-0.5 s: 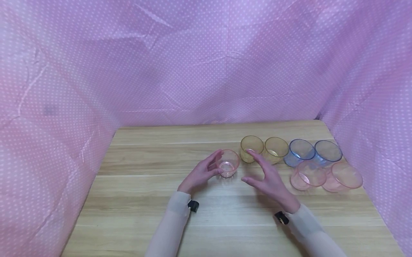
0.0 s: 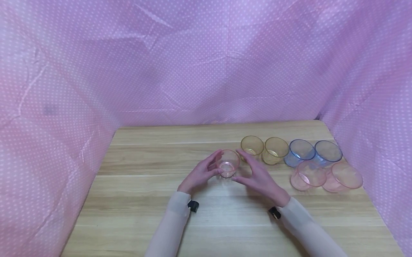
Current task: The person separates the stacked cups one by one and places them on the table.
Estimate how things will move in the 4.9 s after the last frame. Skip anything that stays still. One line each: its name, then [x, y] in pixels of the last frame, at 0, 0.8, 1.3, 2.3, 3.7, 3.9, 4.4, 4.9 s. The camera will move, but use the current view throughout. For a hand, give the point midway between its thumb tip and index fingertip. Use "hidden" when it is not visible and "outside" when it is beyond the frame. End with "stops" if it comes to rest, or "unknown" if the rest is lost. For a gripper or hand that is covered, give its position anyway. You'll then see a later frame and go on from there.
pink translucent plastic cup: [227, 163] [227, 163] [227, 163] [240, 165] [272, 171] [273, 172] stops
left hand: [221, 161] [221, 162] [221, 162] [218, 157] [209, 162] stops
right hand: [234, 165] [228, 163] [227, 164] [240, 167] [275, 172] [275, 173] [277, 173] [279, 173]

